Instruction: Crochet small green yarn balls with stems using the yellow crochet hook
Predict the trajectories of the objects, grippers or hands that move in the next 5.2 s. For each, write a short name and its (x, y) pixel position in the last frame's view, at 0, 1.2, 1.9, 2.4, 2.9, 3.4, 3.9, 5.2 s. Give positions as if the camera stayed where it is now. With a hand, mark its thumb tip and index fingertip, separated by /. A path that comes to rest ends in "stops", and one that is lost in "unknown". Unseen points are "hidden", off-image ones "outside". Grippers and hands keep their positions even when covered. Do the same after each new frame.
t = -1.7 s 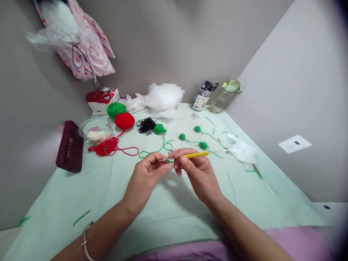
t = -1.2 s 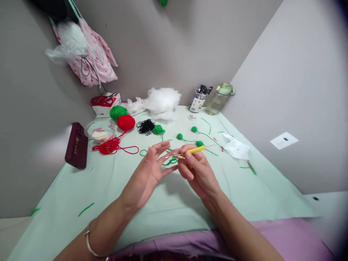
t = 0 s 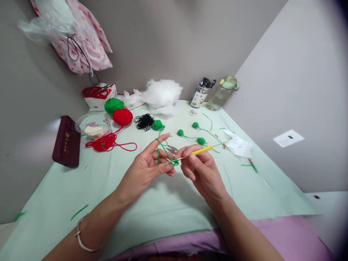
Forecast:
yellow crochet hook: (201, 151) (210, 166) (204, 165) (206, 174) (204, 166) (197, 151) (186, 154) (183, 149)
green crochet piece with working yarn: (174, 162) (172, 157) (172, 155) (172, 157) (171, 152) (169, 149) (158, 145) (159, 147)
left hand: (177, 162)/(170, 133) (175, 157)/(165, 139) (173, 151)/(168, 142) (178, 156)/(171, 146) (181, 149)/(174, 141) (177, 150)/(175, 141) (163, 143)/(158, 140) (160, 145)/(153, 140)
right hand: (189, 152)/(185, 157) (187, 160)/(178, 158) (182, 159)/(176, 155) (182, 162)/(174, 158) (182, 161)/(177, 151) (180, 148)/(173, 145) (168, 151)/(161, 142) (166, 149)/(159, 145)

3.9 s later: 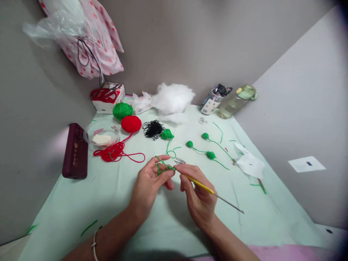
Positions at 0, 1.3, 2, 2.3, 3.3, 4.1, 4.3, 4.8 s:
yellow crochet hook: (203, 186) (199, 178) (195, 179) (195, 180) (195, 175) (200, 175) (205, 171) (205, 173)
green crochet piece with working yarn: (171, 168) (172, 170) (170, 169) (170, 170) (172, 175) (175, 173) (172, 171) (171, 170)
left hand: (176, 167)/(170, 158) (174, 169)/(164, 158) (174, 169)/(164, 158) (172, 171)/(167, 159) (180, 180)/(166, 153) (176, 171)/(175, 160) (174, 169)/(173, 159) (174, 169)/(172, 156)
right hand: (182, 176)/(176, 170) (179, 173)/(172, 169) (178, 172)/(172, 166) (178, 172)/(172, 167) (178, 174)/(172, 171) (183, 171)/(176, 168) (190, 169)/(182, 168) (188, 170)/(182, 168)

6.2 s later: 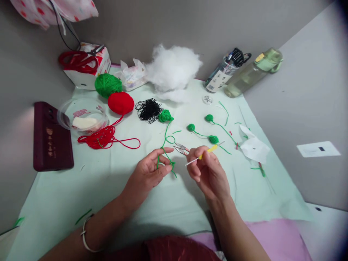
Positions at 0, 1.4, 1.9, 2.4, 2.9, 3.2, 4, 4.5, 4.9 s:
yellow crochet hook: (208, 152) (209, 165) (210, 170) (203, 163) (206, 159) (206, 158) (205, 164) (205, 167) (203, 167)
left hand: (176, 163)/(174, 151) (178, 166)/(172, 147) (177, 167)/(179, 151) (181, 172)/(181, 155) (175, 163)/(173, 148) (180, 166)/(174, 147) (175, 165)/(166, 144) (176, 166)/(168, 144) (181, 168)/(171, 145)
right hand: (203, 151)/(194, 158) (189, 162)/(180, 162) (189, 165)/(181, 162) (186, 162)/(178, 161) (190, 157)/(182, 158) (191, 155)/(184, 156) (186, 161)/(180, 160) (185, 163)/(178, 162) (184, 164)/(177, 163)

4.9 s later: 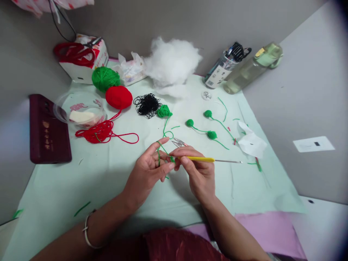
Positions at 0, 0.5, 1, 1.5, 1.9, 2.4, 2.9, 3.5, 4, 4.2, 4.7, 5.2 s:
yellow crochet hook: (200, 159) (204, 150) (210, 179) (213, 176) (205, 169) (203, 156) (207, 178) (204, 166) (209, 162) (212, 154) (206, 155) (208, 150)
left hand: (179, 161)/(169, 139) (174, 158)/(171, 140) (172, 155)/(166, 139) (173, 156)/(174, 145) (177, 158)/(172, 143) (177, 159)/(178, 145) (176, 158)/(173, 140) (177, 157)/(177, 145) (173, 155)/(175, 143) (171, 155)/(174, 147) (176, 159)/(178, 146) (173, 156)/(175, 145)
right hand: (182, 157)/(174, 155) (191, 150)/(181, 153) (185, 170)/(177, 161) (189, 166)/(178, 160) (179, 163)/(170, 158) (187, 155)/(179, 155) (182, 166)/(171, 161) (181, 160)/(172, 155) (188, 156)/(180, 154) (197, 152)/(189, 152) (189, 154)/(181, 154) (195, 151)/(184, 155)

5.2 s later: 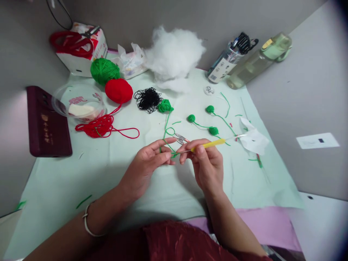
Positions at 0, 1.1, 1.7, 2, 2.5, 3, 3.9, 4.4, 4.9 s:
yellow crochet hook: (211, 144) (216, 148) (185, 183) (218, 150) (211, 148) (217, 155) (198, 174) (219, 149) (219, 149)
left hand: (175, 150)/(177, 139) (176, 151)/(178, 142) (178, 152)/(173, 134) (176, 151)/(176, 139) (178, 154)/(178, 140) (179, 154)/(177, 140) (178, 151)/(179, 142) (175, 148)/(176, 144) (174, 147)/(176, 147)
right hand: (198, 146)/(185, 150) (200, 146)/(189, 147) (177, 163)/(166, 157) (201, 149)/(190, 149) (195, 146)/(185, 147) (197, 154)/(185, 151) (180, 158)/(173, 153) (202, 147)/(193, 149) (204, 146)/(194, 148)

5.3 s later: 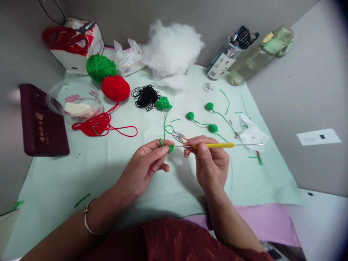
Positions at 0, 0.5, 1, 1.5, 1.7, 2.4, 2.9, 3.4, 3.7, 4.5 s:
yellow crochet hook: (216, 146) (218, 149) (213, 173) (211, 141) (212, 140) (217, 146) (211, 151) (215, 144) (185, 186) (211, 165)
green crochet piece with working yarn: (171, 149) (171, 149) (174, 150) (180, 151) (183, 152) (179, 152) (176, 152) (175, 154) (173, 151) (175, 150)
left hand: (173, 145)/(175, 145) (173, 146)/(174, 146) (178, 149)/(176, 141) (173, 145)/(175, 133) (173, 147)/(174, 131) (173, 148)/(178, 134) (180, 152)/(172, 129) (178, 152)/(173, 130) (177, 155)/(169, 128) (176, 147)/(179, 139)
right hand: (200, 144)/(191, 145) (198, 147)/(188, 147) (187, 157)/(178, 153) (200, 141)/(192, 146) (204, 139)/(194, 144) (199, 146)/(190, 148) (193, 150)/(184, 149) (198, 146)/(188, 149) (178, 162)/(165, 157) (189, 153)/(180, 148)

